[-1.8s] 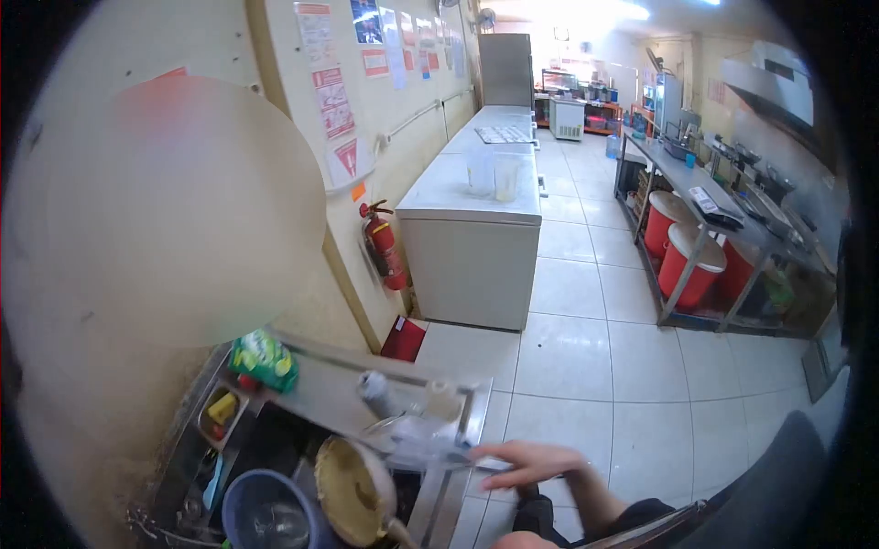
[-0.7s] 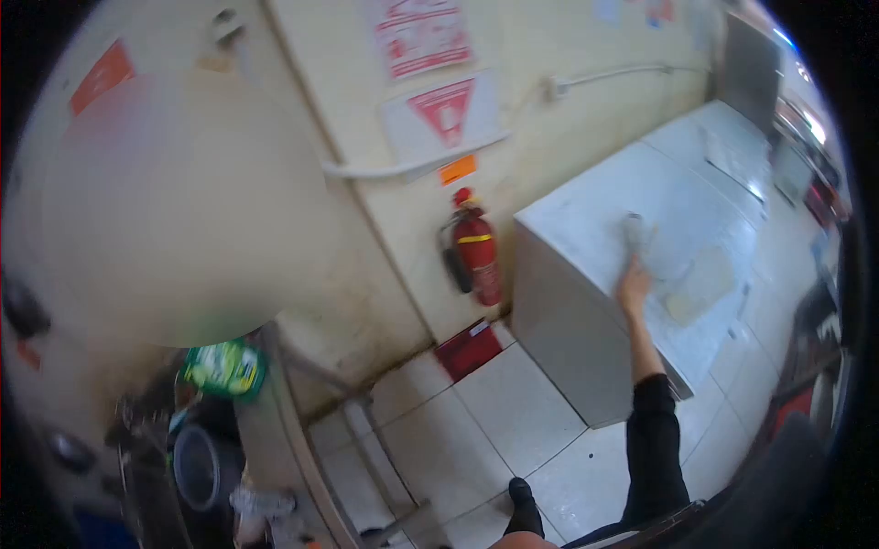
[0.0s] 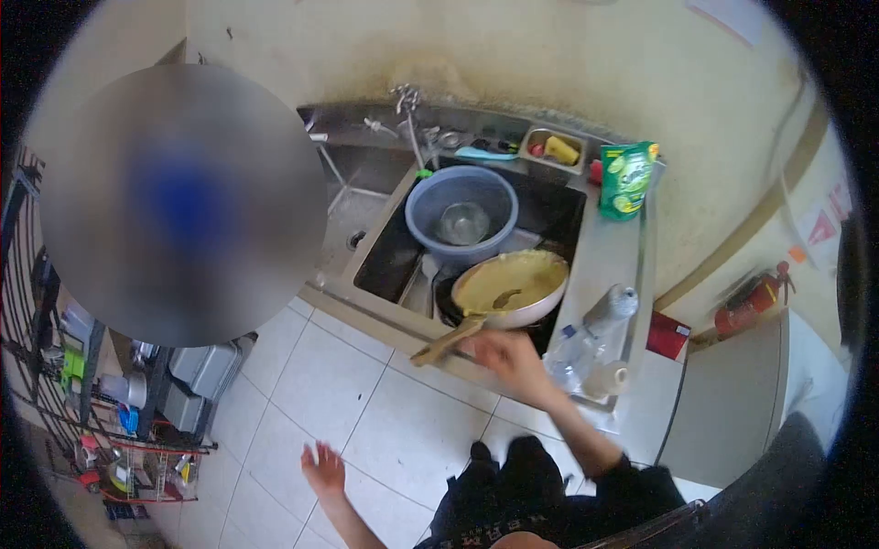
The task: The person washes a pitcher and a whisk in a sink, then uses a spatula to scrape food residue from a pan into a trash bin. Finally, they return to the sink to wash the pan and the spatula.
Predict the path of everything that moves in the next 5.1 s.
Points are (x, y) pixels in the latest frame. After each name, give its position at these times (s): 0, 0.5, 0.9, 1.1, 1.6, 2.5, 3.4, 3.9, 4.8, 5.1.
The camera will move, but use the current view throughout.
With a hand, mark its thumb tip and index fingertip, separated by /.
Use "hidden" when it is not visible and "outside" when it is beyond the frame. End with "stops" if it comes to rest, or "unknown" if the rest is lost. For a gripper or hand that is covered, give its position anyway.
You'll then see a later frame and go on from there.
white spatula: (429, 281) (419, 262) (407, 283) (364, 201) (340, 204) (285, 212) (291, 194) (290, 187) (304, 193) (307, 180)
yellow sponge: (560, 150) (560, 150) (560, 150) (560, 150) (552, 156) (316, 187) (312, 197) (319, 198) (313, 220) (431, 186)
left hand: (303, 445)/(308, 443) (311, 235)/(313, 233) (363, 234)/(369, 237) (389, 215)/(397, 220) (343, 203)/(346, 204) (309, 196)/(311, 209) (304, 199)/(307, 200) (303, 192)/(306, 192) (313, 194)/(324, 199) (306, 170)/(320, 181)
right hand: (486, 348)/(468, 338) (412, 281)/(419, 283) (402, 274)/(403, 282) (361, 214)/(364, 228) (553, 148)/(558, 151) (313, 182)/(325, 176) (304, 191)/(308, 192) (313, 188)/(318, 190) (307, 214)/(312, 216) (409, 165)/(415, 169)

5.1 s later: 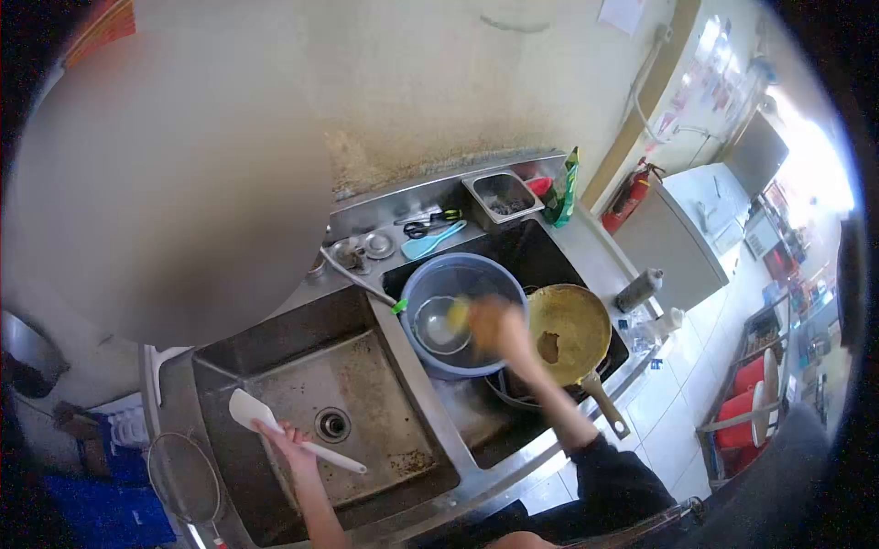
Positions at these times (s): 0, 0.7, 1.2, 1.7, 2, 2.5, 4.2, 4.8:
white spatula: (286, 434) (383, 381) (375, 387) (370, 384) (375, 386) (335, 379) hidden hidden
yellow sponge: (459, 314) (489, 198) stops
left hand: (255, 419)/(280, 414) (382, 383)/(385, 384) (380, 383)/(366, 376) (382, 378)/(381, 371) (381, 384)/(376, 378) (335, 367)/(329, 354) unknown
right hand: (474, 311)/(479, 311) (417, 341)/(407, 353) (433, 338)/(427, 342) (459, 318)/(455, 322) (429, 328)/(419, 333) (366, 423)/(364, 392) unknown

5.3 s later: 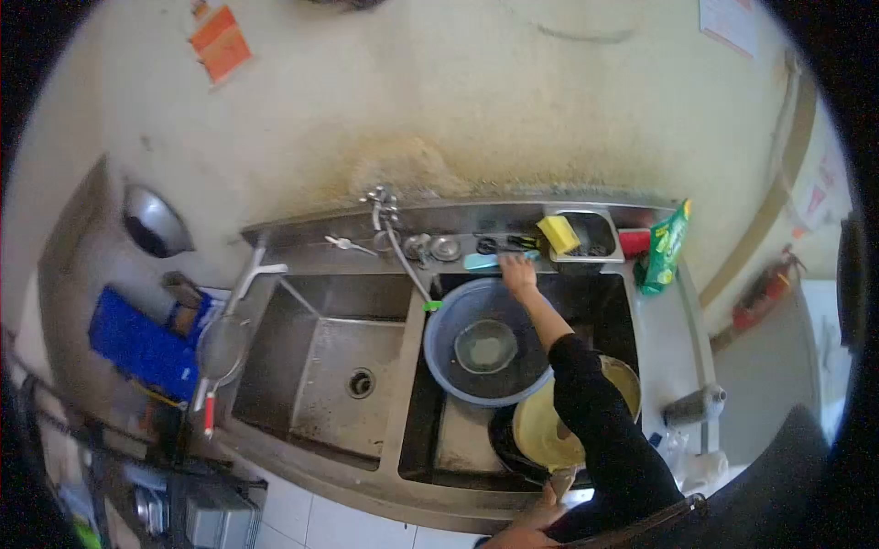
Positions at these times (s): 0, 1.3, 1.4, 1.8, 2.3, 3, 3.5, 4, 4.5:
frying pan with yellow residue: (570, 416) (612, 416) (614, 417) (580, 452) (375, 481) (392, 442) stops
light blue paddle spatula: (494, 259) (721, 322) (716, 291) (704, 339) (508, 445) (371, 478) (387, 422) (363, 480) (363, 425)
gray bottle: (694, 406) (688, 346) (686, 318) (677, 297) stops
left hand: (569, 502)/(555, 470) (571, 531)/(573, 477) (578, 535)/(575, 482) outside/(531, 520) outside/(318, 528) (355, 498)/(358, 489) (361, 503)/(366, 496) (358, 503)/(361, 499) (357, 498)/(359, 497)
right hand: (506, 266)/(501, 254) (701, 345)/(717, 329) (697, 313)/(713, 300) (697, 351)/(693, 364) (484, 473)/(490, 452) (376, 495)/(361, 474) (379, 425)/(378, 417) (348, 478)/(355, 472) (348, 449)/(355, 450)

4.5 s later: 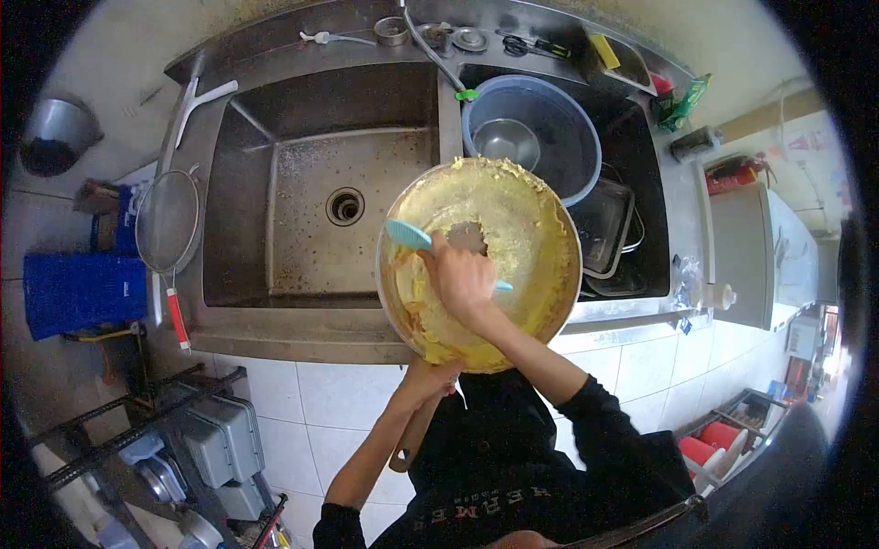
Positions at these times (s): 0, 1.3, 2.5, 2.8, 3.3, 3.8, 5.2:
frying pan with yellow residue: (479, 265) (486, 264) (472, 275) (478, 273) (478, 264) (488, 267) (503, 261)
light blue paddle spatula: (433, 248) (456, 303) (435, 286) (434, 287) (439, 308) (444, 259) (466, 288)
left hand: (462, 351)/(455, 350) (455, 352)/(452, 342) (403, 311)/(372, 256) (408, 316)/(378, 264) (419, 329)/(379, 282) (435, 333)/(390, 295) (428, 305)/(393, 255)
right hand: (432, 287)/(439, 285) (455, 297)/(447, 273) (422, 295)/(440, 285) (423, 284)/(440, 277) (432, 304)/(444, 284) (446, 271)/(455, 261) (461, 284)/(475, 269)

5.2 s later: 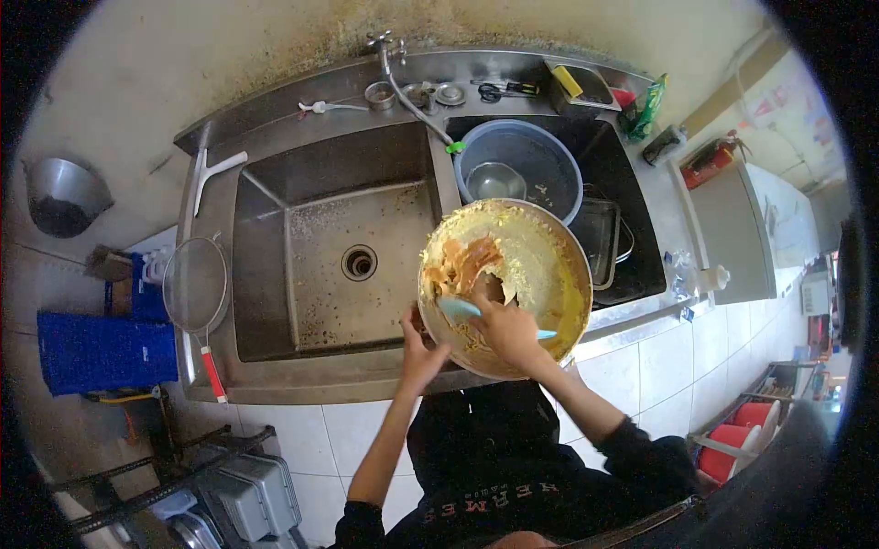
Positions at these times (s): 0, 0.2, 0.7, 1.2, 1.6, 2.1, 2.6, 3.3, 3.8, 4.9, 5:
frying pan with yellow residue: (505, 288) (505, 288) (508, 288) (505, 290) (505, 284) (505, 285) (504, 278) (497, 275) (496, 275) (478, 279) (479, 276)
light blue paddle spatula: (478, 316) (459, 296) (460, 298) (464, 276) (465, 324) (466, 286) (481, 252) (467, 272) (483, 245) (446, 326) (449, 278)
left hand: (447, 335)/(412, 297) (443, 328)/(418, 280) (443, 334)/(420, 288) (450, 344)/(424, 297) (450, 338)/(421, 291) (433, 316)/(425, 272) (437, 315)/(425, 271) (437, 313)/(419, 266) (444, 324)/(418, 287) (425, 318)/(408, 278) (426, 320)/(407, 280)
right hand: (473, 313)/(483, 298) (459, 301)/(462, 284) (453, 285)/(470, 268) (462, 286)/(470, 284) (462, 314)/(467, 303) (467, 292)/(472, 286) (475, 257)/(485, 247) (471, 280)/(473, 275) (479, 246)/(494, 237) (442, 302)/(449, 291) (444, 284)/(451, 279)

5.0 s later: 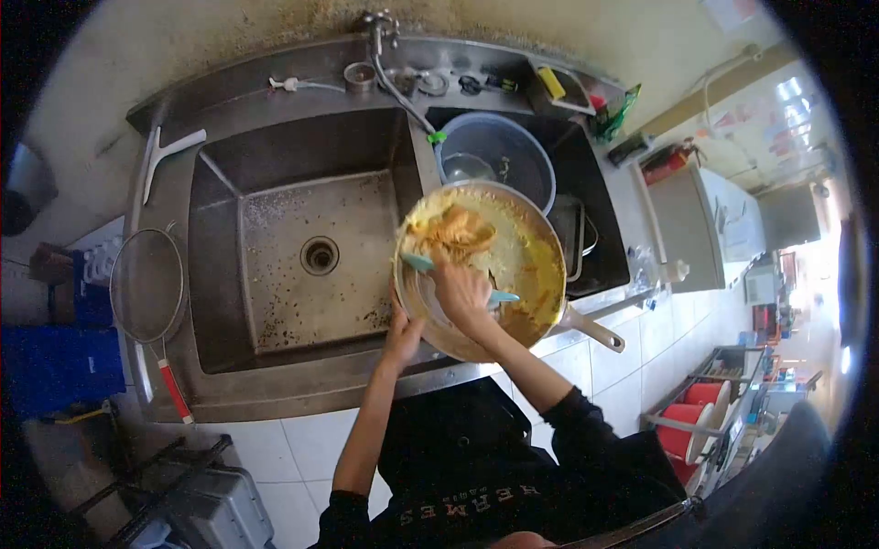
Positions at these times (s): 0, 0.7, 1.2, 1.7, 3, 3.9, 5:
light blue paddle spatula: (444, 272) (441, 277) (428, 288) (438, 211) (442, 310) (448, 249) (434, 275)
right hand: (438, 279)/(445, 273) (432, 277)/(443, 265) (420, 278)/(427, 266) (435, 220)/(439, 214) (439, 293)/(444, 286) (451, 255)/(456, 249) (434, 275)/(443, 271)

